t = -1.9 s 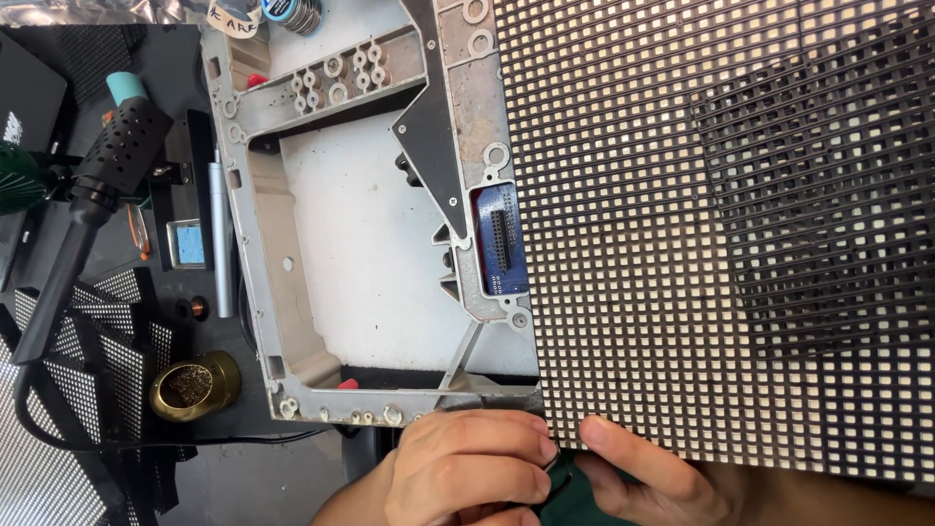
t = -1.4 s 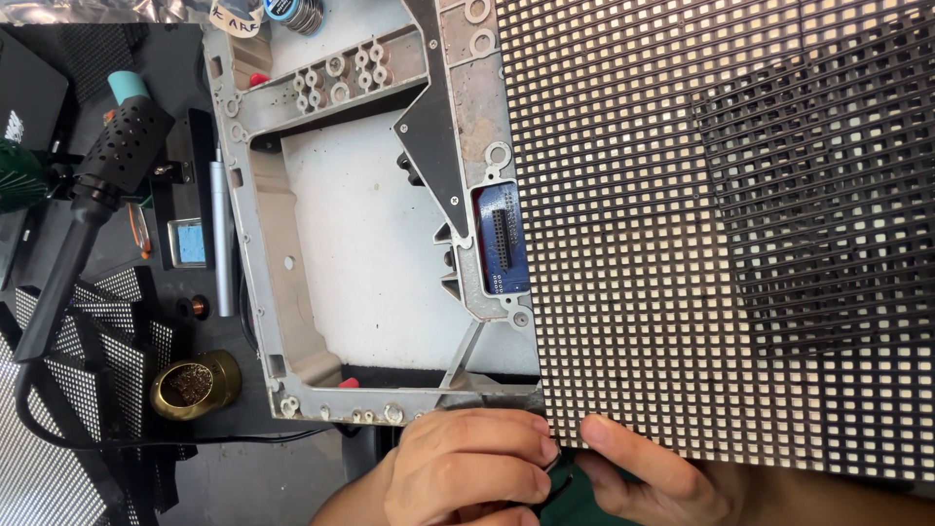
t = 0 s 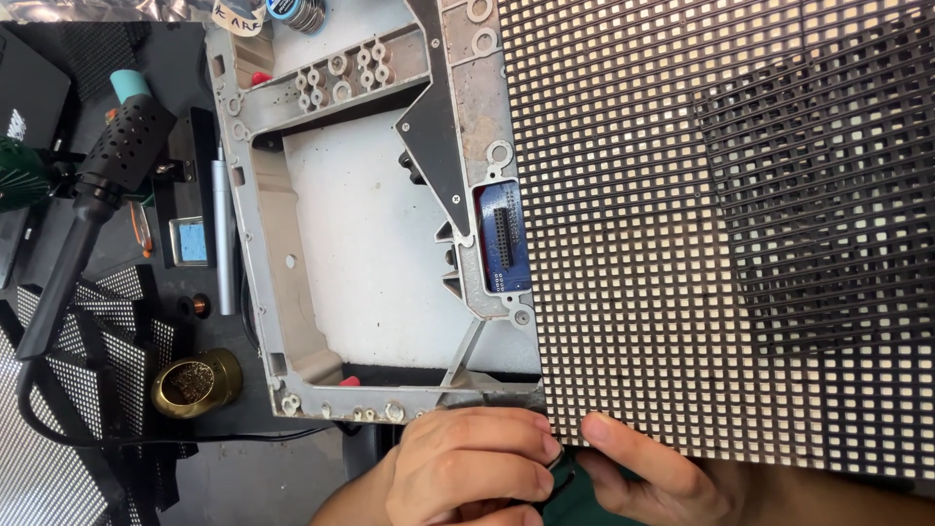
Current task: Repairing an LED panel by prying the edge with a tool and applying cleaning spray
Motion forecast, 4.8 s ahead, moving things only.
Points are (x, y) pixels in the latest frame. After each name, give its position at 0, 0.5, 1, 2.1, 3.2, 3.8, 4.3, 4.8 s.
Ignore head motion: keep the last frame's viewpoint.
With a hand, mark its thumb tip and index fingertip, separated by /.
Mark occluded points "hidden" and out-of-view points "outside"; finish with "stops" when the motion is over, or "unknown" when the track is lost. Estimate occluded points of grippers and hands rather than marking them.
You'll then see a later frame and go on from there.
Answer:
left hand: (541, 507)/(543, 474) (540, 500)/(534, 474) (535, 504)/(534, 474) (528, 507)/(521, 505) (533, 510)/(528, 479) (528, 509)/(522, 503) stops

